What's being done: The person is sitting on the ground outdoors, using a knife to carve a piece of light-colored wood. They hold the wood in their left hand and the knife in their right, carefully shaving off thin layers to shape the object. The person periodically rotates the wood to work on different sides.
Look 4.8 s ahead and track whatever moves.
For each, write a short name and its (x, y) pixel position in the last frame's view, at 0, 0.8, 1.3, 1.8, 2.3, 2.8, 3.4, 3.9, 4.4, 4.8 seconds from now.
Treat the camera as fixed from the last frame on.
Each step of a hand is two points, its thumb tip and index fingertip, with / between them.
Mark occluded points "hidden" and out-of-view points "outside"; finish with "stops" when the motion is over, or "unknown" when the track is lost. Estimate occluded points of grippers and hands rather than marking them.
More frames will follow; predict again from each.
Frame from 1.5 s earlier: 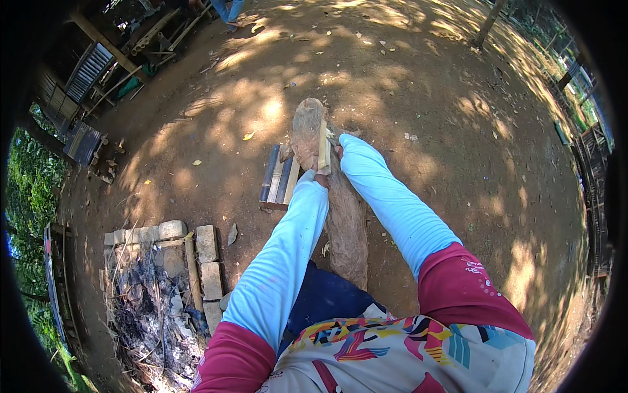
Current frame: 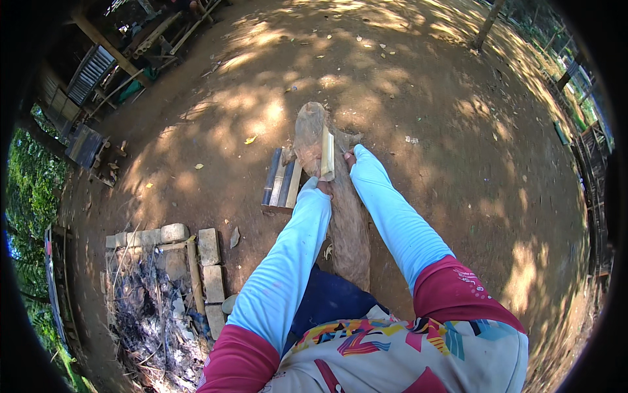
light-colored carved bamboo piece: (327, 163) (325, 164) (325, 165) (325, 166) (313, 183) (283, 196) (202, 265) (166, 319) stops
small carving knife: (343, 153) (337, 162) (337, 148) (340, 146) (411, 249) (391, 255) (333, 267) (273, 347) stops
left hand: (322, 179)/(322, 176) (319, 180)/(322, 180) (321, 181)/(320, 179) (316, 180)/(319, 182) (308, 202)/(319, 203) (283, 233)/(291, 214) (233, 301)/(226, 273) (195, 353)/(180, 331) (195, 369)/(184, 346) (201, 371)/(189, 352)
right hand: (347, 157)/(352, 157) (346, 168)/(351, 169) (344, 153)/(350, 154) (347, 149)/(351, 151) (410, 254)/(417, 252) (394, 307)/(398, 303) (320, 292)/(320, 277) (274, 370)/(271, 356) stops

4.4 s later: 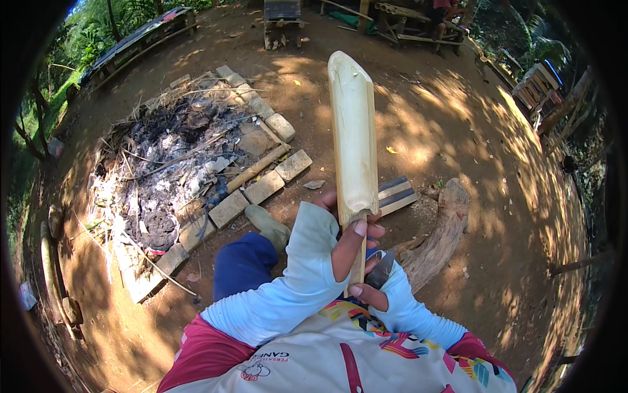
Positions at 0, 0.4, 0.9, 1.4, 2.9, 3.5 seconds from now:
light-colored carved bamboo piece: (356, 162) (355, 162) (362, 168) (352, 177) (341, 166) (338, 161)
small carving knife: (380, 271) (377, 273) (375, 277) (395, 246) (361, 209) (354, 203)
left hand: (363, 216)/(352, 193) (361, 224)/(351, 202) (372, 236)/(351, 199) (372, 241)/(350, 194) (354, 213)/(331, 181) (352, 207)/(328, 180)
right hand: (352, 286)/(359, 276) (350, 289)/(358, 278) (348, 293)/(355, 282) (397, 246)/(391, 231) (380, 226)/(377, 208) (365, 217)/(368, 214)

